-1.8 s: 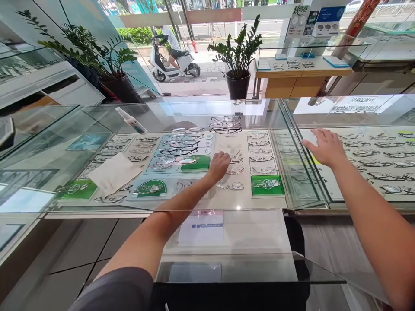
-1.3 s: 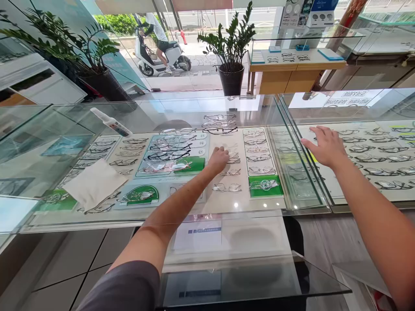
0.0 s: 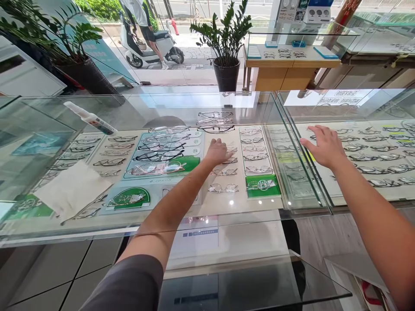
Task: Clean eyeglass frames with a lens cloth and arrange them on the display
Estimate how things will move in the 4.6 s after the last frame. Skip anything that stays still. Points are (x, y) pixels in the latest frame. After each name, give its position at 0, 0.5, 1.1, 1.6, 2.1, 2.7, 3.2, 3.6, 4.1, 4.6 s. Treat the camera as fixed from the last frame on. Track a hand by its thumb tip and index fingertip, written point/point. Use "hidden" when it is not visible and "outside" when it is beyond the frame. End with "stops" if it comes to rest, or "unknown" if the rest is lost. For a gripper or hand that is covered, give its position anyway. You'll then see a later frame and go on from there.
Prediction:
dark thin-rimmed eyeglasses: (216, 125) (216, 125) (216, 125) (223, 123) (222, 120) (240, 217) (248, 258) (232, 182) (225, 143) (224, 137)
left hand: (233, 154)/(226, 154) (244, 215)/(241, 217) (220, 131)/(215, 128) (216, 129)/(214, 124) (215, 127)/(211, 126) (222, 213)/(217, 215) (237, 253)/(236, 254) (229, 183)/(229, 183) (220, 146)/(223, 147) (221, 142)/(223, 144)

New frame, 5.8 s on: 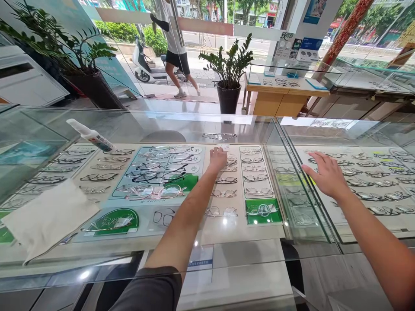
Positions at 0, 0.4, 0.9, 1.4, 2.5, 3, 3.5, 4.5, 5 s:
left hand: (224, 158)/(226, 158) (224, 156)/(225, 157) (237, 163)/(237, 162) (245, 216)/(241, 216) (222, 218)/(222, 220) (225, 197)/(225, 194) (225, 196)/(224, 195) (224, 204)/(222, 205) (224, 181)/(225, 181)

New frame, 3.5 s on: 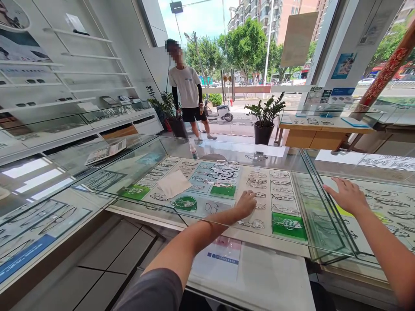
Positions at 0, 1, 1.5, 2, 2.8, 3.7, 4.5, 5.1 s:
left hand: (255, 206)/(254, 206) (253, 213)/(251, 213) (255, 194)/(255, 195) (253, 196)/(254, 200) (256, 185)/(257, 186) (251, 190)/(254, 191) (256, 183)/(256, 184) (256, 177)/(258, 179)

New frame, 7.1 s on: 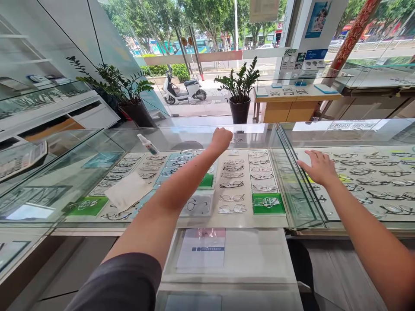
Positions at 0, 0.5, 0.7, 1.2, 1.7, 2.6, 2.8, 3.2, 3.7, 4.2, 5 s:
thin metal-rimmed eyeglasses: (234, 139) (245, 252) (244, 256) (231, 168) (236, 153) (235, 158) stops
clear pink eyeglasses: (184, 179) (184, 179) (184, 179) (184, 179) (184, 179) (184, 179) (184, 179) (183, 181) (155, 214) (186, 235) (188, 207)
left hand: (236, 137)/(234, 140) (236, 244)/(233, 248) (232, 250)/(235, 256) (229, 168)/(232, 168) (230, 157)/(234, 158) (255, 212)/(252, 211) (230, 282)/(216, 280) (130, 195)/(128, 185) (124, 192)/(124, 183) stops
right hand: (299, 160)/(305, 152) (300, 159)/(307, 152) (300, 159)/(307, 152) (300, 159)/(307, 153) (302, 160)/(308, 153) (303, 160)/(309, 153) (293, 158)/(297, 154) (186, 181)/(191, 181) (161, 215)/(167, 219) (194, 235)/(196, 238) (190, 212)/(194, 209)

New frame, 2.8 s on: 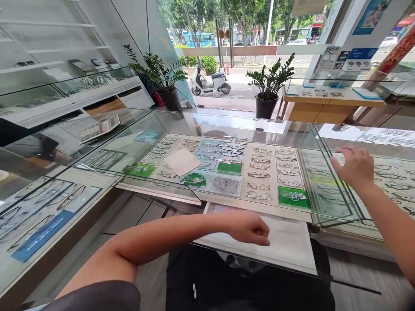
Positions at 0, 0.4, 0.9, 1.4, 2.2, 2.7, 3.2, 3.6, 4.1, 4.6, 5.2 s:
clear pink eyeglasses: (227, 159) (225, 159) (210, 178) (220, 205) (219, 184) (223, 185) stops
bunch of black-rimmed eyeglasses: (230, 151) (230, 151) (230, 151) (230, 151) (230, 151) (230, 151) (224, 150) (215, 162) (225, 199) (226, 162) (227, 161)
left hand: (268, 241)/(255, 239) (183, 164)/(179, 156) (177, 161)/(174, 154) (176, 161)/(174, 154) stops
right hand: (329, 156)/(333, 153) (229, 159)/(231, 160) (216, 180)/(219, 184) (227, 206)/(227, 210) (222, 189)/(224, 187) (221, 166)/(224, 169) (229, 152)/(231, 155) (223, 164)/(224, 168) (231, 203)/(231, 207) (231, 165)/(230, 167) (230, 165)/(230, 168)

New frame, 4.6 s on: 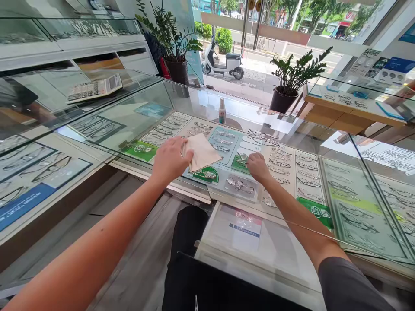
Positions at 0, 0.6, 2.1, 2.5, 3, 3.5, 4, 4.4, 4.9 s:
bunch of thin wire eyeglasses: (263, 137) (263, 137) (263, 137) (263, 137) (258, 137) (260, 138) (249, 253) (246, 185) (248, 147)
right hand: (249, 163)/(247, 165) (247, 162)/(245, 165) (222, 202)/(221, 196) (253, 180)/(254, 184) (264, 140)/(264, 142) (266, 142)/(265, 145) (263, 256)/(265, 259) (256, 186)/(252, 188) (258, 152)/(253, 151)

